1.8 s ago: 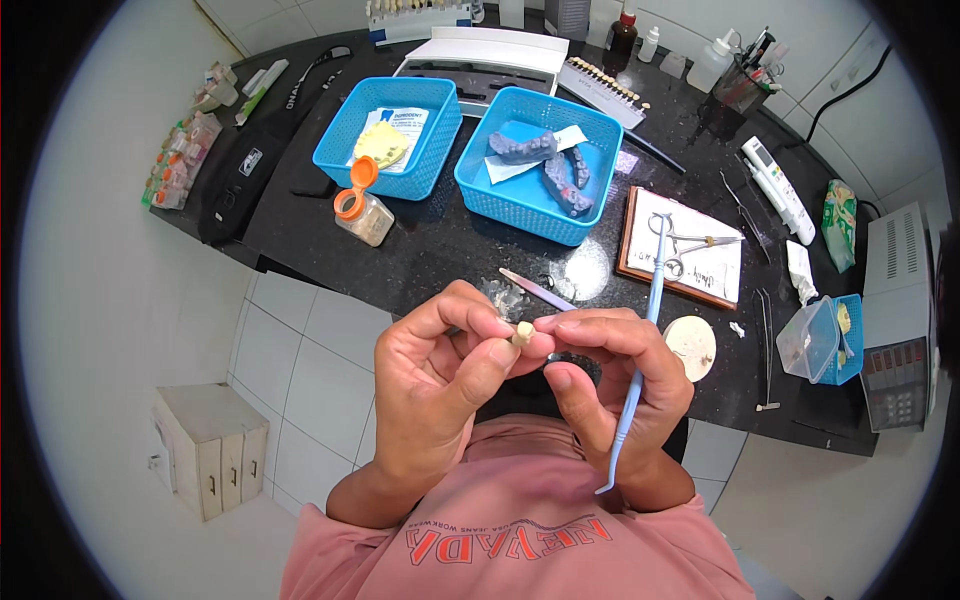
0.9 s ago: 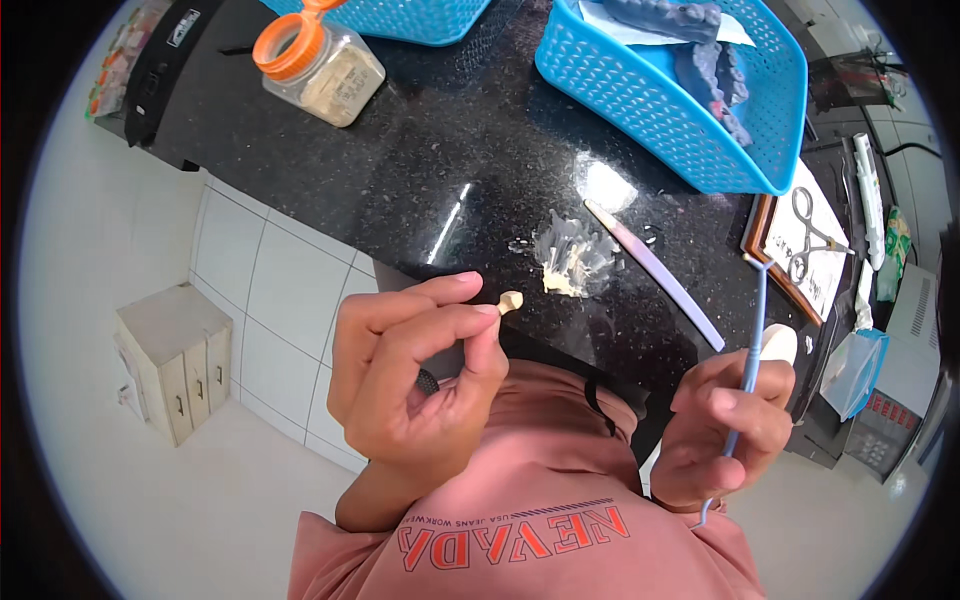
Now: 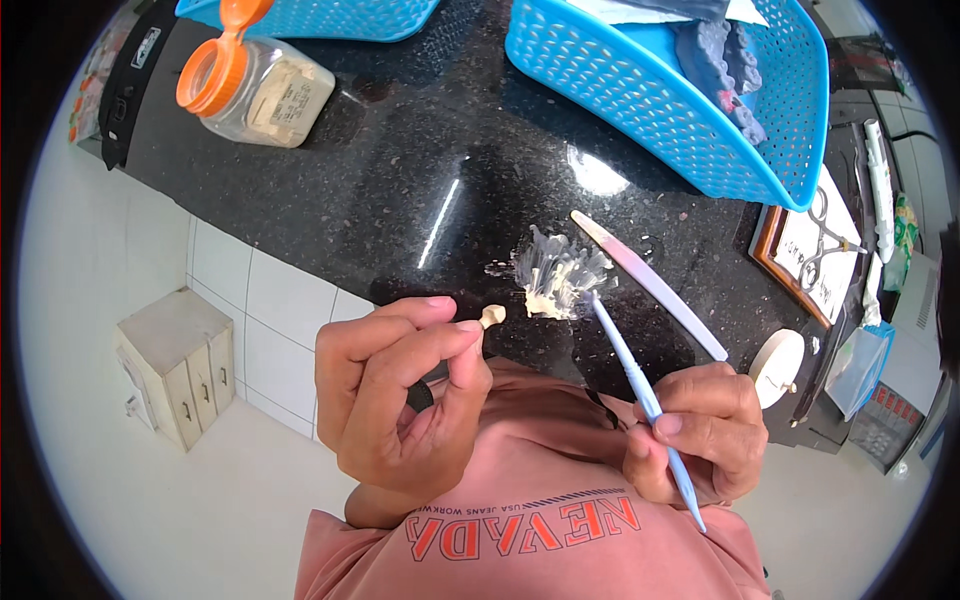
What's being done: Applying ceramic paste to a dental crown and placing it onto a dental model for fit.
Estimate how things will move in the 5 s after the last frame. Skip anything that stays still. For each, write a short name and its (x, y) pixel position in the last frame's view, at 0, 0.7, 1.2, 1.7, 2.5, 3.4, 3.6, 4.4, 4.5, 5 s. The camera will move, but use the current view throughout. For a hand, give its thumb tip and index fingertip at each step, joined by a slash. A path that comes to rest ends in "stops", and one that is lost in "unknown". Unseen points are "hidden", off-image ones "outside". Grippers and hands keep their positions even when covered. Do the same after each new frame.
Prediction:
small cream dental crown: (494, 315) (512, 300) (513, 299) (513, 298) (512, 299) (509, 297) stops
light blue double-ended dental tool: (648, 405) (635, 403) (619, 400) (617, 399) (645, 400) (706, 387) (790, 429) (625, 406) (621, 404) (610, 403)
left hand: (458, 326)/(460, 319) (445, 306)/(460, 297) (447, 299)/(463, 288) (449, 295)/(465, 290) (447, 300)/(463, 290) (440, 306)/(454, 293) (436, 299)/(454, 289) (424, 288)/(449, 283) (424, 288)/(450, 284) (430, 295)/(458, 288)
right hand: (607, 432)/(660, 426) (618, 409)/(658, 408) (593, 415)/(640, 411) (593, 413)/(636, 406) (618, 414)/(667, 407) (582, 394)/(591, 382) outside/(810, 530) (551, 317)/(566, 267) (544, 314)/(558, 266) (549, 302)/(543, 271)

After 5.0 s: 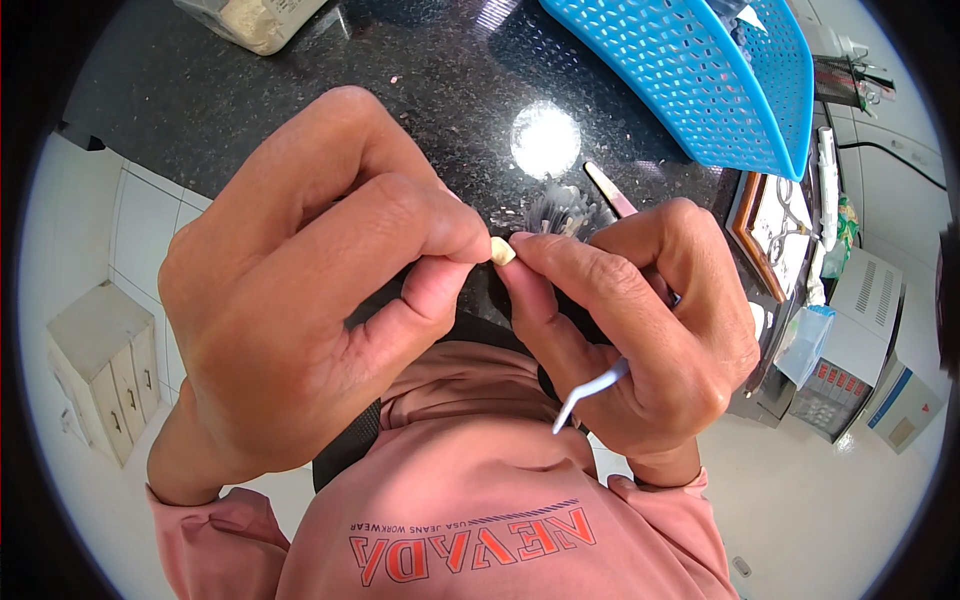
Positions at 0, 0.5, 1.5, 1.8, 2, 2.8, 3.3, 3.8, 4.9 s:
small cream dental crown: (501, 250) (496, 250) (485, 241) (474, 262) (466, 250) (565, 411) (580, 426) (486, 311) (524, 250)
light blue double-ended dental tool: (617, 372) (731, 436) (777, 337) (710, 344) (704, 340) (695, 391) (712, 403) (666, 412) (632, 374)
left hand: (405, 256)/(452, 241) (405, 254)/(448, 242) (401, 248)/(434, 239) (394, 270)/(426, 259) (385, 262)/(419, 249) (506, 433)/(508, 457) (510, 442)/(524, 472) (423, 315)/(443, 327) (445, 253)/(484, 238)
right hand: (534, 268)/(545, 227) (644, 306)/(672, 284) (805, 487)/(810, 379) (696, 383)/(735, 361) (683, 380)/(724, 360) (517, 448)/(576, 411) (559, 436)/(604, 449) (592, 477)/(600, 445) (601, 393)/(653, 386)

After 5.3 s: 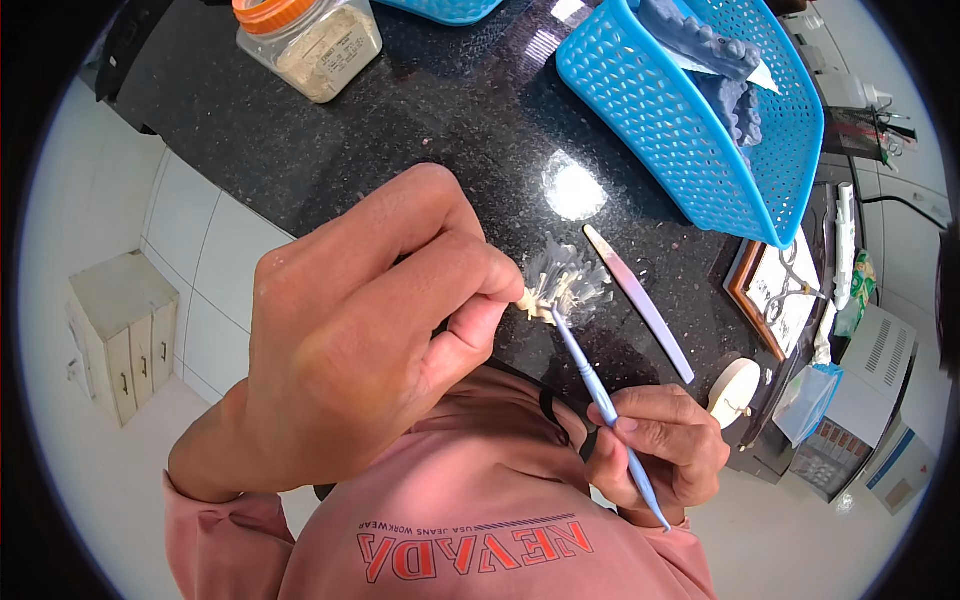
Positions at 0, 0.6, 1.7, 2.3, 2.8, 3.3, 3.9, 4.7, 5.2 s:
small cream dental crown: (526, 300) (533, 307) (527, 308) (527, 306) hidden hidden (516, 296) (515, 286) (517, 283)
light blue double-ended dental tool: (609, 412) (610, 411) (604, 407) (605, 407) (604, 407) (606, 408) (630, 412) (626, 413) (596, 404)
right hand: (579, 425)/(622, 422) (574, 426)/(623, 423) (569, 426)/(617, 417) (568, 433)/(619, 419) (568, 432)/(618, 416) (576, 432)/(623, 425) (600, 424)/(643, 425) (591, 429)/(640, 424) (562, 425)/(612, 416)

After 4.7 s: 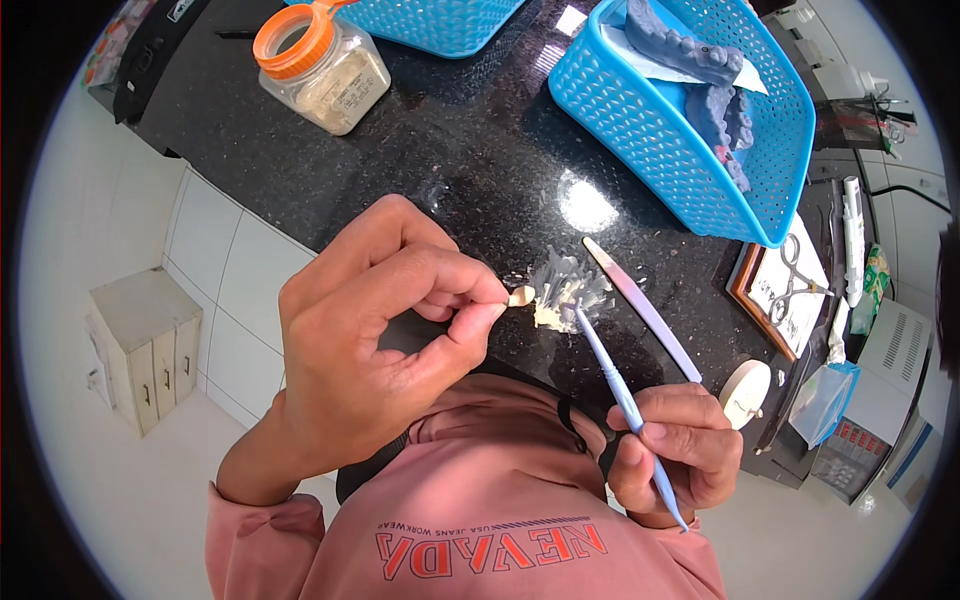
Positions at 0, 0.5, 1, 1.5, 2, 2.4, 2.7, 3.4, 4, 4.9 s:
small cream dental crown: (522, 295) (524, 293) (523, 290) (521, 289) (517, 288) (514, 288) (514, 288) (515, 293) (489, 329) (494, 318)
light blue double-ended dental tool: (631, 414) (601, 405) (602, 405) (601, 405) (601, 405) (601, 406) (606, 405) (597, 403) (652, 421) (590, 423)
left hand: (469, 306)/(488, 291) (474, 305)/(489, 289) (474, 304)/(489, 286) (472, 301)/(491, 286) (471, 300)/(490, 284) (473, 303)/(488, 285) (472, 301)/(487, 283) (475, 303)/(489, 286) (466, 340)/(455, 326) (472, 340)/(464, 328)
right hand: (599, 430)/(644, 424) (570, 426)/(616, 417) (570, 429)/(614, 416) (568, 427)/(617, 416) (570, 423)/(617, 414) (570, 424)/(617, 415) (575, 423)/(620, 414) (571, 422)/(618, 412) (620, 433)/(671, 428) (569, 444)/(614, 439)

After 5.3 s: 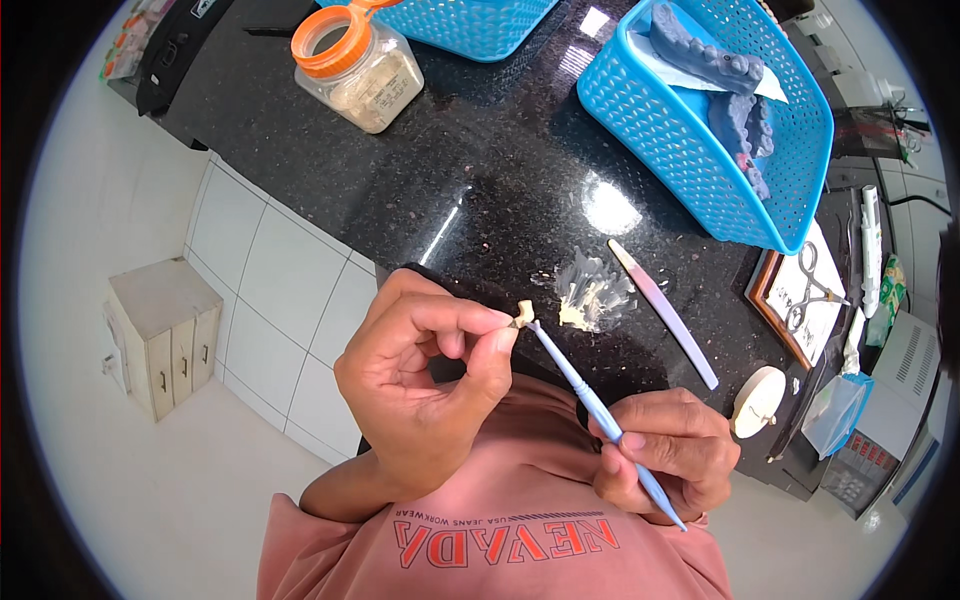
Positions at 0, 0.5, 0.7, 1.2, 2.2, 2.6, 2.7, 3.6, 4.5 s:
small cream dental crown: (523, 313) (525, 315) (526, 315) (528, 312) (544, 319) (547, 320) (548, 320) (513, 362) (516, 362)
light blue double-ended dental tool: (606, 421) (615, 416) (640, 407) (623, 408) (637, 410) (638, 415) (638, 414) (634, 437) (620, 436)
left hand: (501, 336)/(495, 322) (489, 328)/(492, 325) (491, 329)/(494, 325) (492, 325)/(496, 317) (499, 322)/(517, 318) (501, 325)/(522, 317) (501, 326)/(522, 319) (491, 373)/(500, 358) (492, 372)/(502, 355)
right hand: (596, 436)/(636, 431) (590, 432)/(637, 428) (605, 425)/(651, 419) (597, 425)/(638, 418) (619, 424)/(659, 419) (622, 427)/(660, 426) (621, 428)/(659, 426) (609, 461)/(656, 447) (603, 451)/(644, 445)

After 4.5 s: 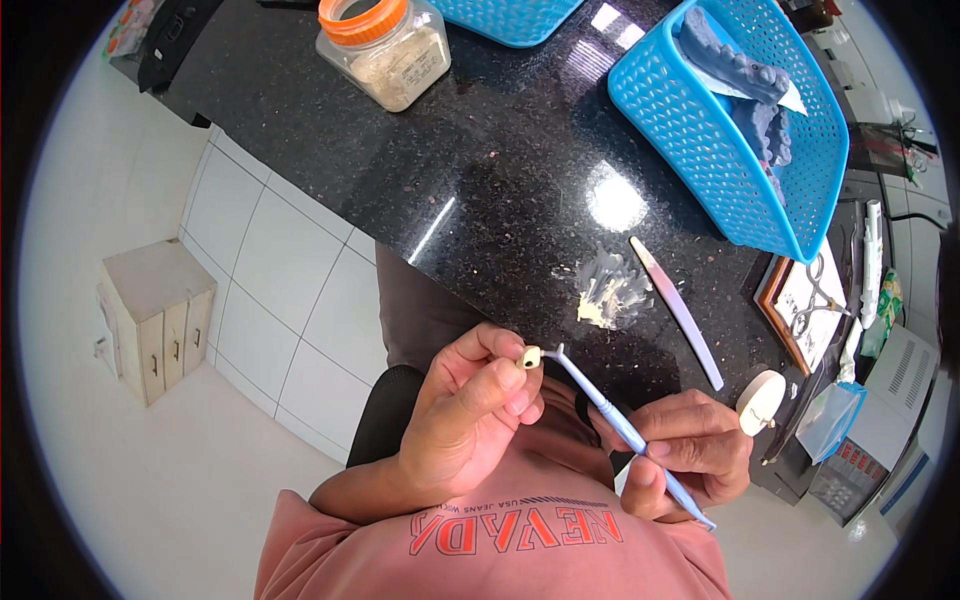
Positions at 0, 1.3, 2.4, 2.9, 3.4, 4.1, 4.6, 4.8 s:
small cream dental crown: (530, 357) (539, 355) hidden hidden hidden (544, 334) (515, 333) (531, 352)
light blue double-ended dental tool: (630, 435) (641, 427) (633, 416) (631, 423) (632, 424) (629, 427) (741, 428) (765, 445)
right hand: (613, 449)/(655, 444) (616, 445)/(654, 443) (608, 441)/(653, 435) (608, 444)/(655, 436) (606, 444)/(652, 439) (614, 441)/(657, 440) (673, 457)/(735, 455) (715, 471)/(762, 465)

